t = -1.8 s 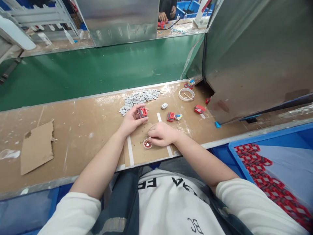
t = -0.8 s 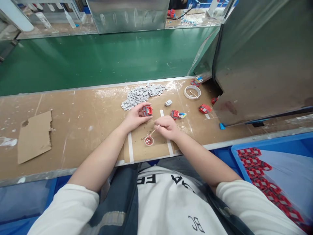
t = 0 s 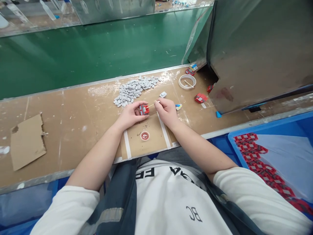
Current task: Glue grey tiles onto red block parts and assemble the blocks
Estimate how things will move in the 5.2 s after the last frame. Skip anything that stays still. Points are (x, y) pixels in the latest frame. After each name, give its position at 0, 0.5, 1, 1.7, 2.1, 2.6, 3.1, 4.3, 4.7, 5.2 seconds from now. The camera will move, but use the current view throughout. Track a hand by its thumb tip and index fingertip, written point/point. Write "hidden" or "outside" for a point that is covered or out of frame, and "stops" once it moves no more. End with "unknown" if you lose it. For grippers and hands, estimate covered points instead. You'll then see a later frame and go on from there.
thin wooden glue stick: (152, 105) (152, 109) (152, 104) (146, 132) (151, 124) (152, 105) (152, 105) (152, 106) (153, 110) (147, 132)
right hand: (154, 101)/(162, 109) (152, 105)/(162, 111) (153, 101)/(162, 109) (147, 132)/(157, 131) (149, 118)/(161, 122) (153, 101)/(163, 110) (152, 101)/(162, 110) (151, 102)/(162, 110) (154, 105)/(164, 114) (145, 134)/(157, 132)

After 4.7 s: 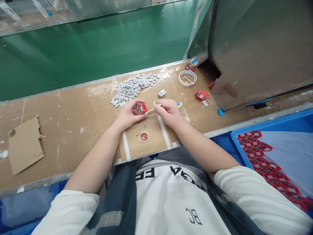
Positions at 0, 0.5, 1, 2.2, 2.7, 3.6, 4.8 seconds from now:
thin wooden glue stick: (151, 110) (146, 133) (146, 132) (152, 105) (151, 107) (151, 103) (144, 134)
right hand: (152, 105)/(163, 114) (144, 135)/(157, 133) (144, 133)/(158, 130) (155, 100)/(163, 109) (152, 102)/(161, 111) (153, 99)/(161, 109) (164, 93)/(168, 96)

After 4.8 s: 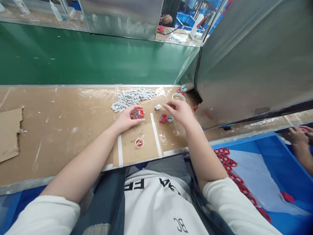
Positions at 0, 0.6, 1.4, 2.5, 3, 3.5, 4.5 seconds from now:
red toy block body: (139, 114) (137, 110) (139, 114) (134, 112) (138, 121) (140, 131) (142, 130)
grey toy head with blue and yellow top: (158, 107) (150, 110) (148, 113) (134, 104) (137, 114) (140, 125) (141, 124)
left hand: (145, 121)/(143, 110) (144, 118)/(141, 107) (146, 123)/(143, 111) (127, 104)/(144, 112) (140, 128)/(135, 114) (143, 138)/(135, 127) (146, 135)/(136, 126)
right hand: (161, 107)/(164, 110) (149, 114)/(150, 109) (146, 119)/(141, 110) (134, 120)/(132, 99) (139, 125)/(135, 110) (140, 136)/(147, 128) (141, 136)/(147, 127)

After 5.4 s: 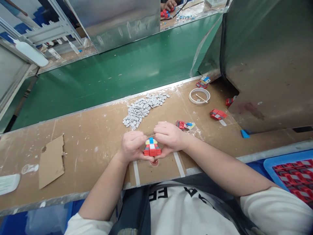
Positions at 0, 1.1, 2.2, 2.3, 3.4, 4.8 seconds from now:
red toy block body: (152, 150) (149, 139) (149, 140) (149, 140) (149, 140) (146, 134)
grey toy head with blue and yellow top: (152, 142) (148, 134) (148, 134) (148, 134) (148, 134) (144, 127)
left hand: (156, 161)/(147, 145) (148, 151)/(140, 140) (149, 152)/(140, 140) (149, 152)/(141, 140) (149, 152)/(141, 140) (147, 143)/(143, 124)
right hand: (150, 162)/(159, 144) (146, 146)/(156, 138) (146, 147)/(155, 139) (146, 148)/(155, 139) (146, 148)/(156, 139) (148, 142)/(145, 131)

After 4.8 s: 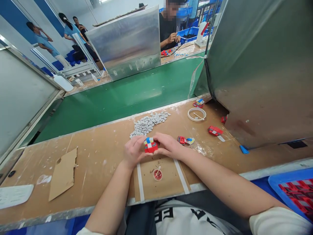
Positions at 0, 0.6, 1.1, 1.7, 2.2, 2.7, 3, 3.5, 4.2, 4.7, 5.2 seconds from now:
red toy block body: (151, 148) (147, 145) (145, 143) (144, 142) (148, 143) (155, 145) (157, 145) (152, 138) (148, 148) (155, 118) hidden
grey toy head with blue and yellow top: (149, 141) (146, 141) (143, 138) (145, 137) (147, 136) (155, 139) (158, 139) (152, 133) (144, 143) (153, 114) hidden
left hand: (152, 156)/(148, 139) (152, 146)/(150, 136) (152, 145)/(150, 136) (152, 143)/(149, 134) (149, 150)/(148, 136) (149, 153)/(150, 137) (150, 153)/(152, 137) (151, 144)/(151, 132) (155, 146)/(152, 137) (149, 140)/(148, 135) (158, 143)/(156, 147)
right hand: (153, 155)/(151, 145) (149, 151)/(147, 144) (151, 143)/(147, 143) (150, 143)/(148, 140) (152, 148)/(147, 134) (152, 154)/(153, 141) (152, 153)/(156, 145) (153, 142)/(149, 134) (156, 134)/(148, 143) (154, 119)/(157, 117) unknown

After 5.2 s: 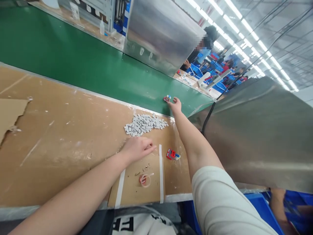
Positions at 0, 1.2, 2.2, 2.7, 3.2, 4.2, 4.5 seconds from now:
thin wooden glue stick: (148, 176) (149, 177) (157, 170) (158, 172) (153, 179) (162, 153) (165, 154)
red toy block body: (171, 154) (151, 140) (151, 143) (150, 145) stops
left hand: (154, 147)/(148, 150) (157, 155)/(155, 143) (157, 157)/(156, 145) (155, 158)/(155, 146) stops

